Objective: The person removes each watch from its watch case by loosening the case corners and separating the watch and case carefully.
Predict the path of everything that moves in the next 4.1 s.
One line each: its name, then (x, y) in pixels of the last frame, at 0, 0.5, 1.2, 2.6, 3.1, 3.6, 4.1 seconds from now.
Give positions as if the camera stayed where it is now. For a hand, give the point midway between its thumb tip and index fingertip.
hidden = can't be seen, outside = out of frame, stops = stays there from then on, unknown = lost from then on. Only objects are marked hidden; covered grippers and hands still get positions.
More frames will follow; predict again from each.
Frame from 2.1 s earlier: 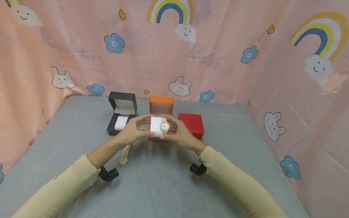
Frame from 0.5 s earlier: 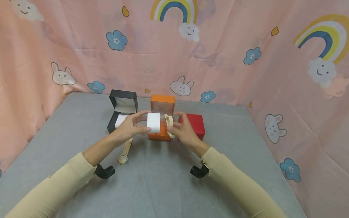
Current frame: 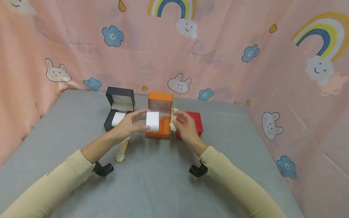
cream watch with round face: (173, 121) (171, 129) (172, 146) (171, 158) stops
white watch cushion: (153, 121) (153, 124) (152, 126) (154, 131) stops
left hand: (154, 118) (155, 120) (155, 123) (156, 129) stops
right hand: (177, 117) (174, 125) (176, 140) (174, 153) stops

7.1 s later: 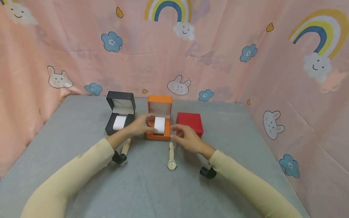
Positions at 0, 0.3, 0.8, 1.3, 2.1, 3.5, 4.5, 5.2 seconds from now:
left hand: (163, 123) (163, 123) (163, 124) (163, 124) (164, 120) (188, 119) (190, 122) (194, 126)
right hand: (175, 133) (174, 132) (173, 132) (175, 130) (192, 118) (204, 123) (203, 126) (202, 127)

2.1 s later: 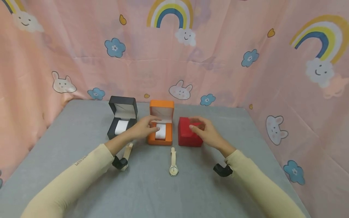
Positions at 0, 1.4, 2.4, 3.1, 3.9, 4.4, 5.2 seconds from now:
left hand: (166, 124) (189, 123) (192, 127) (195, 130) (196, 130) (195, 128) (196, 127)
right hand: (193, 123) (205, 127) (205, 131) (204, 131) stops

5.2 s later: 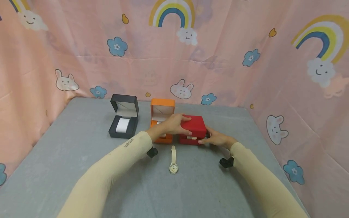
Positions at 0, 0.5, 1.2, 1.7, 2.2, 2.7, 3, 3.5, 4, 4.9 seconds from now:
left hand: (196, 126) (196, 124) (197, 120) (198, 116) (196, 110) (197, 112) (195, 115) (194, 111) (196, 102) (197, 104)

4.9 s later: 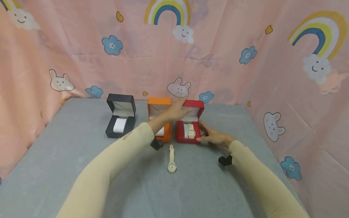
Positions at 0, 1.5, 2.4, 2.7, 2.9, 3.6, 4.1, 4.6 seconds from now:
left hand: (194, 103) (192, 117) (195, 129) (193, 130) (193, 130) (192, 131) (194, 129) (194, 126)

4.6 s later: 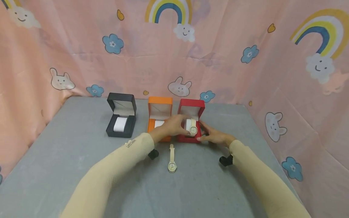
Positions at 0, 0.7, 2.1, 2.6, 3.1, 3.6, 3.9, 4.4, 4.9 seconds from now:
cream watch with square face: (194, 129) (193, 125) (190, 125) (188, 126) (187, 126) (186, 125) stops
white watch cushion: (189, 127) (188, 123) (185, 125) (183, 126) (182, 126) (181, 126) stops
left hand: (195, 126) (193, 121) (190, 123) (188, 124) (187, 124) (186, 123) (186, 123) (185, 121) (185, 120)
right hand: (202, 128) (202, 128) (202, 129) (203, 129) (203, 129) (202, 129) (203, 129) (206, 125) (207, 117)

